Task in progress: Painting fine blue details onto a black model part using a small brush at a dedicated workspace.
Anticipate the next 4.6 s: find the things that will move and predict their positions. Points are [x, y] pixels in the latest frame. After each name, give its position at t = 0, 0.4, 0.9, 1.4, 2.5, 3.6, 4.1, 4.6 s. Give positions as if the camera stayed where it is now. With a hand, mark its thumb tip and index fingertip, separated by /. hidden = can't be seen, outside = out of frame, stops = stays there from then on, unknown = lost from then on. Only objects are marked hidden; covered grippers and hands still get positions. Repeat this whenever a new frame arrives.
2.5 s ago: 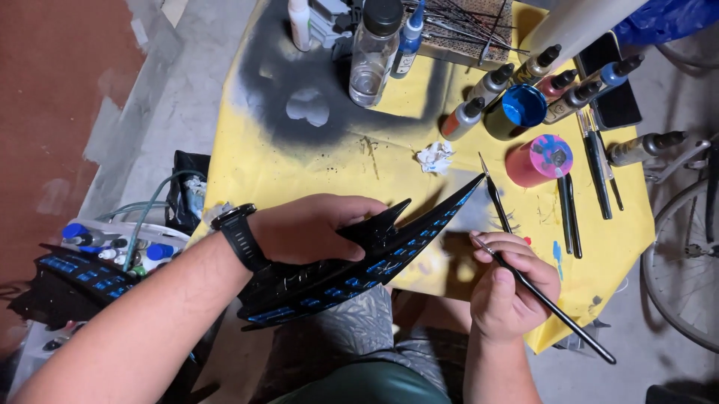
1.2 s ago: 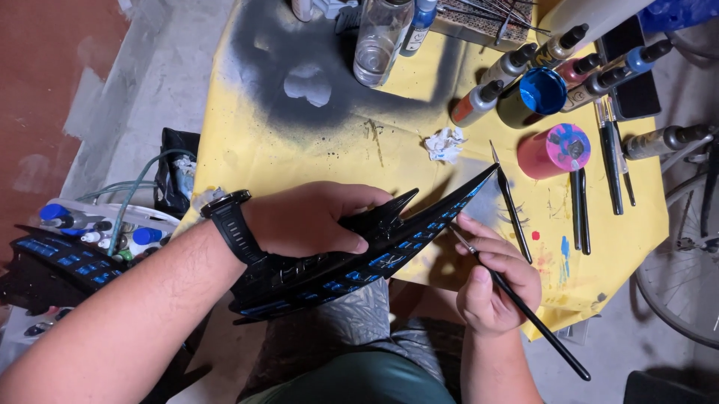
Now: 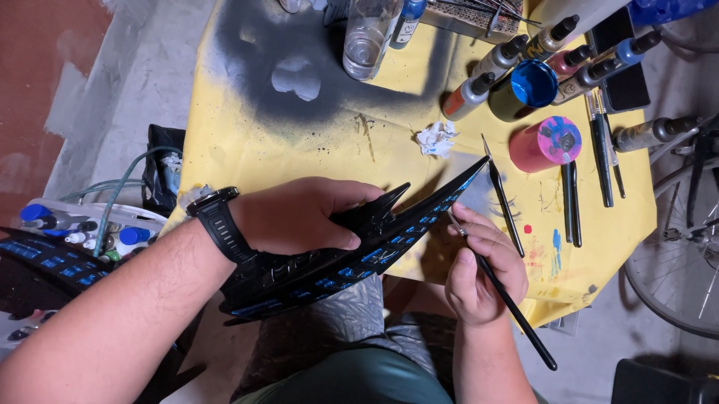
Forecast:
long black fine-tipped paintbrush: [501, 290] [500, 288] [499, 289] [499, 289] [498, 290] [554, 274] [553, 257] [550, 255]
right hand: [464, 251]/[467, 243] [462, 249]/[467, 242] [461, 248]/[465, 241] [460, 249]/[465, 240] [460, 249]/[465, 241] [512, 245]/[506, 240] [504, 230]/[492, 230] [498, 228]/[488, 232]

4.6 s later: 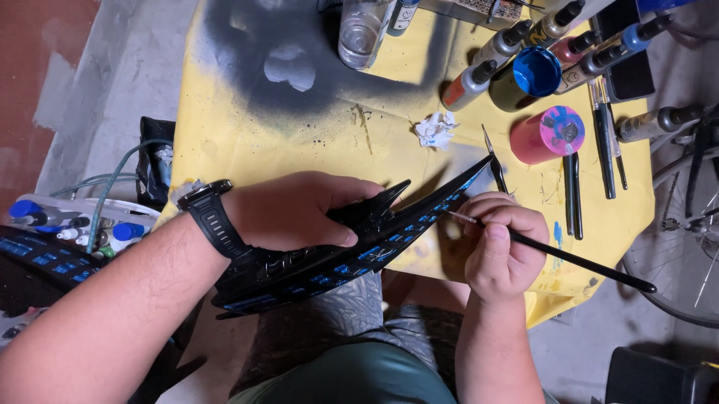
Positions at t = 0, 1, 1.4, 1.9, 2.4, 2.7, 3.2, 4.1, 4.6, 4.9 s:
long black fine-tipped paintbrush: [552, 250] [551, 247] [551, 248] [551, 248] [551, 247] [552, 248] [552, 247] [575, 246] [570, 247] [568, 243]
right hand: [498, 223]/[488, 226] [496, 221]/[487, 225] [497, 221]/[486, 227] [498, 221]/[488, 226] [497, 221]/[488, 226] [497, 221]/[487, 227] [497, 220]/[488, 226] [542, 225]/[527, 223] [541, 228]/[539, 217] [538, 230]/[533, 216]

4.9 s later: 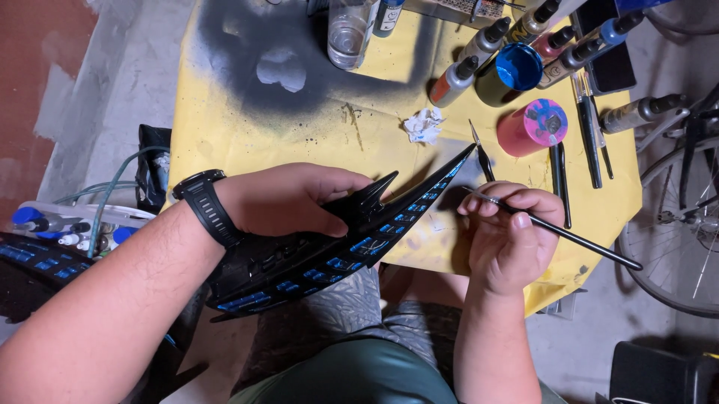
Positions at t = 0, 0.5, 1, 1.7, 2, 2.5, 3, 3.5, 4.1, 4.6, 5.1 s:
long black fine-tipped paintbrush: [552, 227] [551, 226] [549, 236] [570, 239] [650, 191] [634, 176] [561, 244] [551, 250] [550, 238] [557, 243] [546, 245]
left hand: [346, 223]/[390, 187] [346, 221]/[390, 186] [349, 227]/[387, 190] [347, 230]/[387, 191] [331, 234]/[388, 207] [333, 233]/[386, 207] [349, 227]/[389, 193] [341, 232]/[382, 201] [332, 241]/[372, 224] [338, 238]/[379, 214] [348, 236]/[386, 194]
right hand: [523, 215]/[518, 203] [516, 213]/[511, 205] [508, 216]/[504, 212] [537, 211]/[533, 206] [615, 163]/[612, 161] [602, 149]/[596, 147] [518, 219]/[520, 216] [502, 223]/[503, 220] [510, 216]/[511, 215] [508, 215]/[510, 215] [499, 217]/[499, 216]

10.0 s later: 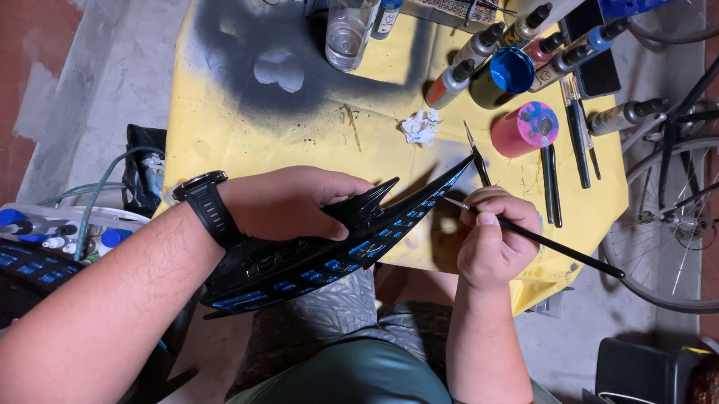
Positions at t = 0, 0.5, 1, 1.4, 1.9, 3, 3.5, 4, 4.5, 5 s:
long black fine-tipped paintbrush: [534, 237] [535, 237] [536, 236] [535, 236] [557, 232] [568, 225] stops
right hand: [484, 210]/[484, 213] [485, 209]/[485, 212] [485, 209]/[485, 212] [485, 209]/[486, 212] [522, 212]/[520, 211] [530, 206]/[527, 202] stops

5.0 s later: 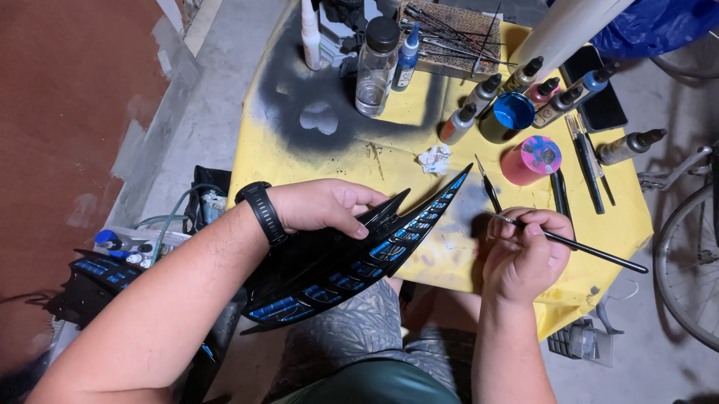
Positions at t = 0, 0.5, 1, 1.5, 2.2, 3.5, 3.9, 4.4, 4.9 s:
long black fine-tipped paintbrush: [565, 241] [566, 240] [564, 239] [563, 239] [560, 239] [557, 237] [556, 236] [552, 234] [547, 232]

